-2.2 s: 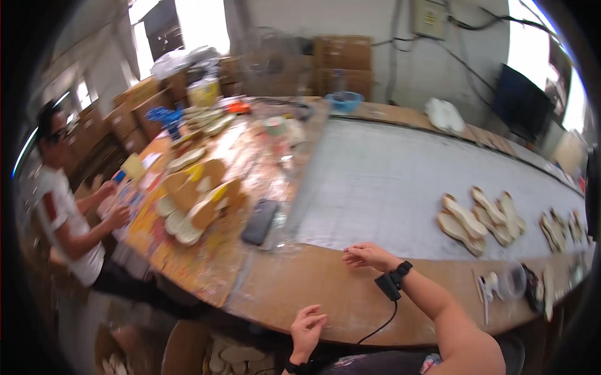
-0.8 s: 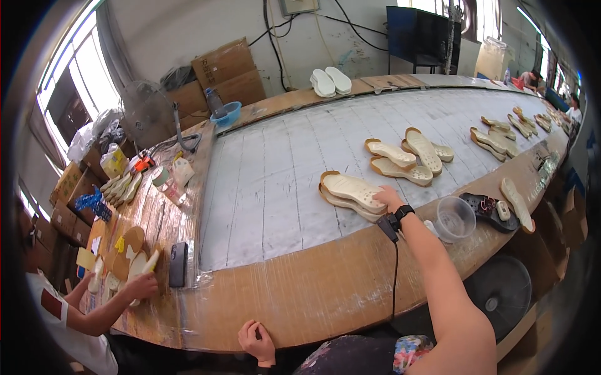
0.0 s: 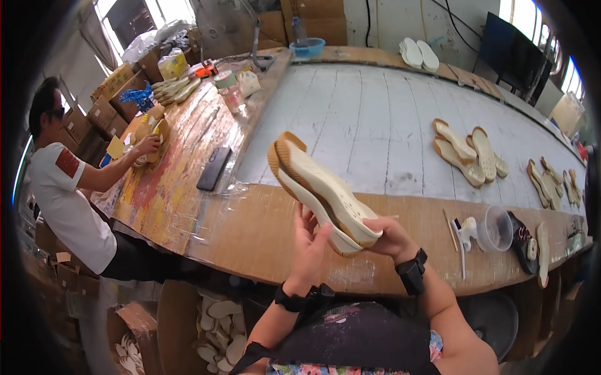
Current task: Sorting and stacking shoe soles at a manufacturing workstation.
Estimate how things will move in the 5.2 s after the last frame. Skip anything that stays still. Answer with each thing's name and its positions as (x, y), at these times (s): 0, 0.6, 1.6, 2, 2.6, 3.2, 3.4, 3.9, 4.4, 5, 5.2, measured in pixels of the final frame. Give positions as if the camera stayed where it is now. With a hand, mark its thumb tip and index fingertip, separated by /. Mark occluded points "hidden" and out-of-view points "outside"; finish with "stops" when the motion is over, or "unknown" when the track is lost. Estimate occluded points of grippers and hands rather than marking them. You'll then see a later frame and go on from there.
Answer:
pair of cream shoe soles: (321, 195) (301, 222) (325, 262) (314, 247) (293, 243) (304, 263) stops
pair of cream shoe soles: (456, 152) (456, 152) (456, 152) (456, 152) (439, 146) (435, 155) (432, 155) (344, 162) (313, 204) (305, 221) (281, 233)
thin white pen with blue tip: hidden (364, 257) (366, 264) (359, 236) hidden hidden hidden hidden (363, 241) (363, 258) hidden
left hand: (326, 222)/(307, 199) (284, 231)/(303, 218) (309, 267)/(326, 255) (298, 254)/(304, 242) (284, 253)/(272, 238) (280, 258)/(261, 242) (282, 255)/(262, 237) (328, 230)/(303, 203) (278, 216)/(295, 200) (281, 232)/(292, 223) (274, 234)/(265, 217)
right hand: (367, 217)/(347, 208) (334, 275)/(348, 226) (342, 270)/(336, 230) (347, 222)/(340, 204) (463, 156)/(466, 155) (459, 167)/(465, 169) (440, 166)/(439, 167) (382, 193)/(363, 189) (325, 262)/(361, 196) (344, 275)/(339, 231) (385, 189)/(379, 172)

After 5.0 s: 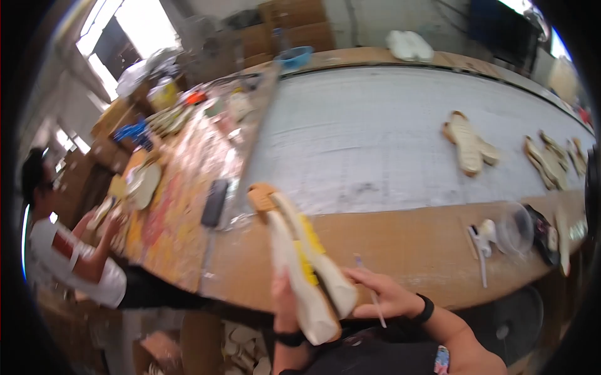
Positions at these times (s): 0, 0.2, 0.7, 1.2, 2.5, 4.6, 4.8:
pair of cream shoe soles: (313, 292) (313, 292) (313, 292) (313, 292) (313, 292) (315, 275) (318, 274)
pair of cream shoe soles: (300, 262) (281, 271) (281, 265) (289, 262) (291, 286) (289, 277) (296, 279)
pair of cream shoe soles: (468, 143) (468, 143) (451, 129) (456, 138) (359, 202) (249, 281) (264, 277)
thin white pen with blue tip: (370, 289) hidden hidden hidden hidden (361, 280) (359, 266)
left hand: (283, 269)/(292, 256) (277, 270)/(266, 251) (295, 256)/(288, 243) (297, 258)/(292, 248) (300, 299)/(282, 270) (244, 295)/(243, 273) (253, 283)/(256, 266)
right hand: (351, 309)/(341, 263) (386, 207)/(378, 187) (476, 146)/(481, 146) (482, 145)/(486, 150) (419, 234)/(389, 222) (342, 301)/(325, 265) (340, 281)/(331, 256)

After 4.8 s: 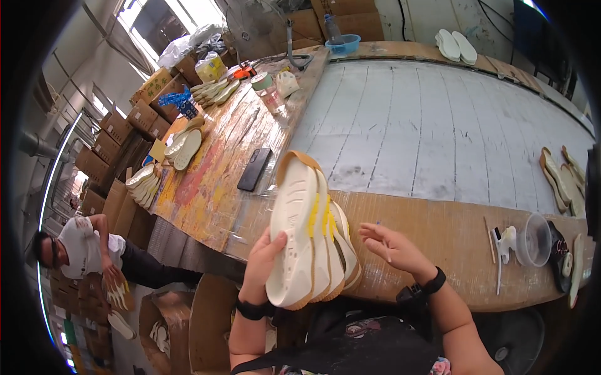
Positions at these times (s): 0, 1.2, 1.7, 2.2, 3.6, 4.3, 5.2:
pair of cream shoe soles: (344, 244) (370, 238) (369, 238) (281, 195) (214, 155) stops
pair of cream shoe soles: (324, 239) (336, 250) (340, 248) (255, 182) (205, 145) stops
pair of cream shoe soles: (296, 230) (305, 257) (315, 254) (238, 165) (198, 139) stops
thin white pen with blue tip: (383, 240) hidden hidden hidden (385, 206) stops
left hand: (284, 234)/(290, 222) (297, 263)/(310, 255) (305, 261)/(313, 253) (208, 218)/(214, 207) (313, 320)/(314, 317) (298, 310)/(298, 308) (305, 316)/(303, 315)
right hand: (363, 250)/(360, 227) (363, 243)/(364, 220) (360, 250)/(358, 236) (267, 178)/(259, 181) (378, 195)/(377, 188) (375, 202)/(374, 191) (375, 202)/(375, 192)

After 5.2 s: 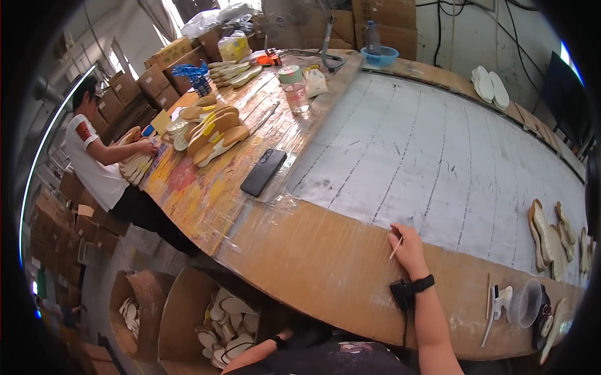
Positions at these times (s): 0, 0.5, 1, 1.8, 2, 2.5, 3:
left hand: (286, 332)/(283, 329) (329, 284)/(338, 290) (357, 220)/(359, 219) (367, 227)/(367, 227) (361, 226)/(363, 225) (357, 225)/(359, 224) (356, 224)/(359, 224)

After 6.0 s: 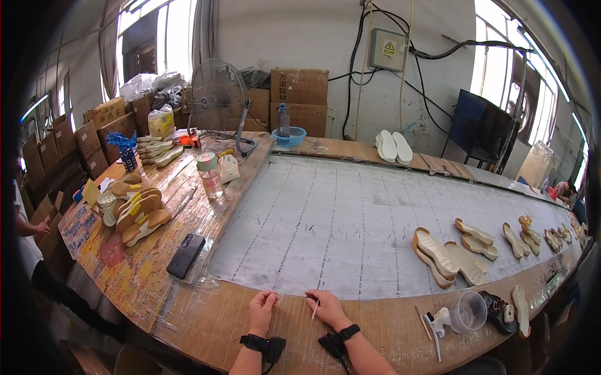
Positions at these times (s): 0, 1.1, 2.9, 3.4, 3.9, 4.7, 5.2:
thin white pen with blue tip: (316, 307) (317, 308) (329, 311) (333, 312) (337, 313) stops
left hand: (273, 294)/(275, 293) (275, 295)/(277, 294) (284, 299)/(287, 297) (289, 300)/(292, 299) (292, 301)/(295, 300) (310, 303)/(307, 302) (295, 300)/(297, 300)
right hand: (308, 300)/(308, 294) (310, 301)/(310, 294) (321, 304)/(321, 296) (326, 305)/(325, 297) (330, 306)/(328, 298) (338, 304)/(336, 296) (336, 304)/(333, 297)

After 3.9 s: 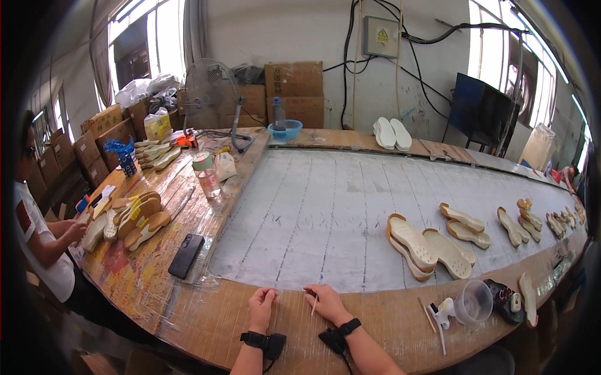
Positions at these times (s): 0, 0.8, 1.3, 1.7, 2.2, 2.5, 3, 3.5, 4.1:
pair of cream shoe soles: (411, 246) (411, 246) (411, 246) (411, 246) (389, 245) (390, 244) (298, 286) (290, 302) (305, 317)
thin white pen with blue tip: (315, 303) (322, 302) (317, 301) (328, 289) (335, 296) (340, 301) (351, 311) (358, 338) (341, 328)
left hand: (272, 290)/(275, 290) (288, 293)/(286, 291) (274, 290)/(276, 290) (270, 290)/(273, 289) (271, 289)/(274, 288) (281, 287)/(284, 286) (282, 280)/(294, 270) (275, 300)/(291, 287) (290, 327)/(293, 312)
right hand: (308, 296)/(306, 288) (315, 294)/(313, 286) (313, 294)/(310, 287) (330, 280)/(324, 278) (412, 247)/(414, 251) (395, 262)/(396, 257) (337, 305)/(341, 282) (331, 346)/(344, 306) (325, 310)/(321, 289)

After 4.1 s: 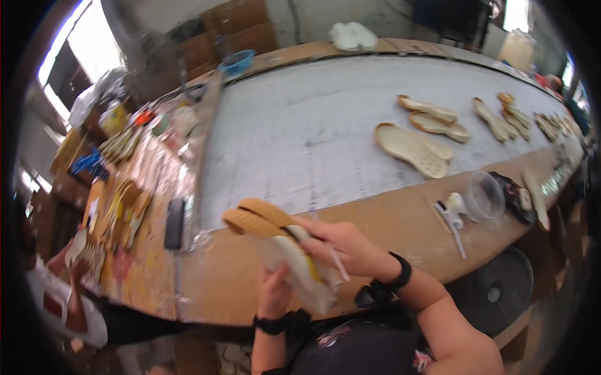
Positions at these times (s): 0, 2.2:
pair of cream shoe soles: (284, 253) (292, 290)
pair of cream shoe soles: (413, 150) (249, 227)
thin white pen with blue tip: (332, 253) (324, 243)
left hand: (283, 264)/(282, 246) (243, 227)/(257, 206)
right hand: (308, 237)/(299, 213) (288, 265)/(311, 194)

